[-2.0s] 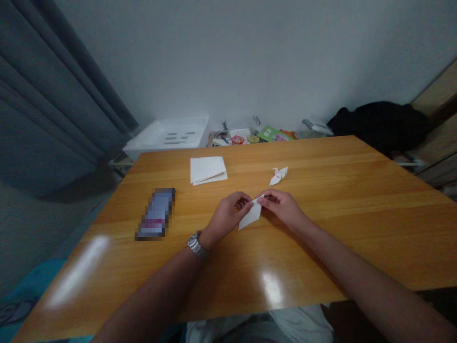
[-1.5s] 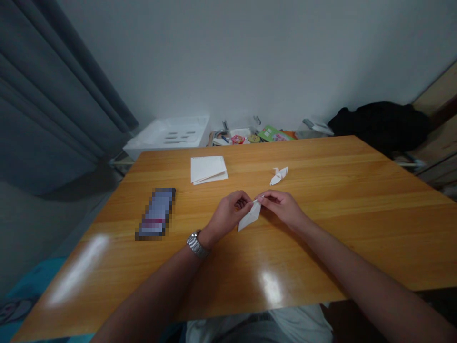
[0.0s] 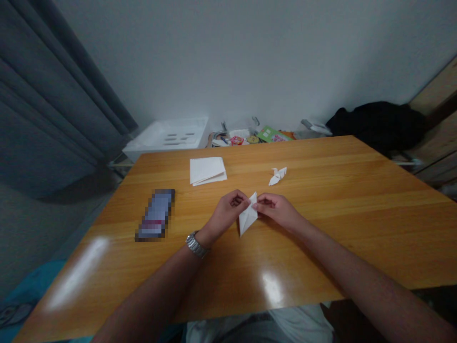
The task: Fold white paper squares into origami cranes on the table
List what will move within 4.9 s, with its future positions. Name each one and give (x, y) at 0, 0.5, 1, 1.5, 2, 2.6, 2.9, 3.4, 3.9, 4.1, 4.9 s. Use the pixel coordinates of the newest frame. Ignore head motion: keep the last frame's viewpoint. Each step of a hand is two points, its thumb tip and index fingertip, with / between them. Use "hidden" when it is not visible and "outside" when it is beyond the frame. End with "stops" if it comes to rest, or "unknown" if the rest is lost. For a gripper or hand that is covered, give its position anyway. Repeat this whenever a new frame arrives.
partly folded white origami paper: (248, 215) (249, 219) (250, 221) (250, 222) (250, 222) (253, 219) (258, 212) (260, 209) (257, 205) (254, 203) (250, 203)
left hand: (251, 202)/(248, 204) (252, 200)/(249, 203) (251, 199)/(249, 202) (253, 201)/(251, 202) (251, 199)/(249, 203) (250, 199)/(247, 200) (250, 202)/(246, 202) (251, 211)/(246, 211) (242, 200)/(240, 207) (240, 199)/(244, 201) (245, 195)/(243, 199)
right hand: (253, 206)/(255, 207) (251, 208)/(254, 214) (250, 212)/(256, 218) (251, 211)/(256, 218) (250, 214)/(252, 218) (250, 215)/(251, 213) (254, 209)/(256, 208) (255, 206)/(258, 206) (252, 202)/(253, 201) (249, 201)/(250, 197) (248, 208)/(251, 204)

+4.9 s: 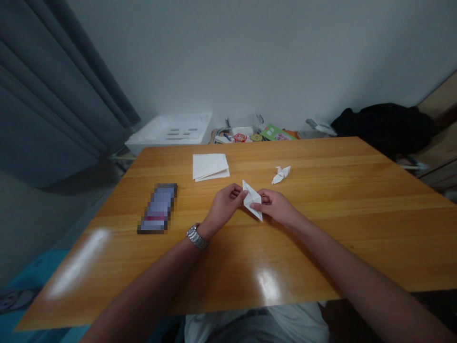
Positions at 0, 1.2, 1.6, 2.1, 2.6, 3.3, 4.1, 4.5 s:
left hand: (248, 192)/(245, 196) (247, 195)/(243, 196) (247, 198)/(243, 197) (247, 199)/(244, 199) (246, 199)/(244, 198) (249, 198)/(249, 199) (245, 201)/(248, 196) (245, 202)/(247, 198)
right hand: (250, 206)/(253, 201) (255, 198)/(260, 195) (231, 245)/(219, 226) (232, 247)/(222, 231) (234, 244)/(225, 230) (254, 198)/(254, 199) (259, 198)/(257, 189) (254, 206)/(246, 199)

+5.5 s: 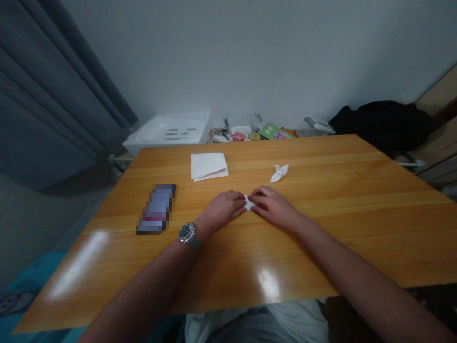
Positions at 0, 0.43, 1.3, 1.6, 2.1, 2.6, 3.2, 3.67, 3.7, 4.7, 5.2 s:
left hand: (247, 210)/(246, 207) (247, 211)/(248, 207) (243, 202)/(244, 204) (243, 202)/(244, 204) (244, 201)/(246, 200) (245, 201)/(248, 197) (245, 201)/(248, 196) (242, 203)/(246, 194) (242, 203)/(247, 194) (246, 207)/(249, 198) (249, 208)/(248, 196)
right hand: (253, 207)/(247, 202) (253, 207)/(250, 208) (252, 202)/(250, 202) (252, 201)/(250, 202) (252, 201)/(249, 200) (251, 201)/(248, 199) (255, 199)/(253, 193) (256, 199)/(253, 194) (256, 199)/(252, 194) (254, 205)/(250, 205) (252, 208)/(246, 207)

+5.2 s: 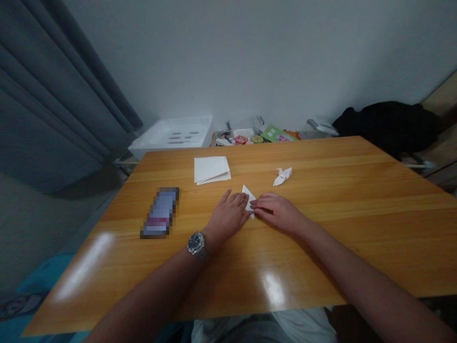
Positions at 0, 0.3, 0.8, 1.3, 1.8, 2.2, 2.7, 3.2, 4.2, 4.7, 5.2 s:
left hand: (253, 212)/(251, 199) (251, 214)/(253, 201) (242, 208)/(250, 201) (248, 208)/(251, 203) (251, 211)/(251, 208) (252, 208)/(253, 208) (251, 206)/(251, 207) (249, 203)/(248, 206) (249, 212)/(253, 207) (245, 217)/(252, 205) (244, 218)/(247, 210)
right hand: (255, 211)/(249, 211) (260, 204)/(252, 200) (261, 207)/(252, 201) (258, 208)/(254, 208) (256, 208)/(254, 209) (256, 206)/(255, 208) (256, 205)/(255, 206) (256, 202)/(256, 205) (255, 202)/(253, 201) (254, 202)/(253, 200) (259, 202)/(253, 200)

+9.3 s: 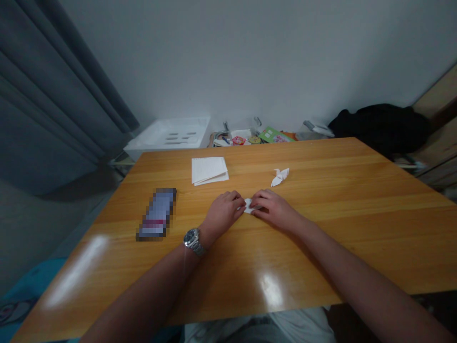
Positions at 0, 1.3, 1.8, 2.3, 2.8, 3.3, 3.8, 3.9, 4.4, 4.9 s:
left hand: (245, 208)/(244, 207) (246, 207)/(247, 207) (247, 206)/(248, 207) (249, 215)/(251, 208) (243, 216)/(249, 210) (244, 216)/(249, 207) (248, 216)/(248, 202) (248, 214)/(246, 200) (245, 211)/(246, 200) (244, 211)/(251, 204)
right hand: (252, 211)/(250, 210) (253, 205)/(253, 207) (254, 205)/(252, 205) (254, 202)/(253, 202) (259, 202)/(255, 199) (258, 203)/(251, 198) (259, 202)/(252, 199) (258, 204)/(251, 202) (255, 208)/(249, 207) (255, 206)/(245, 198)

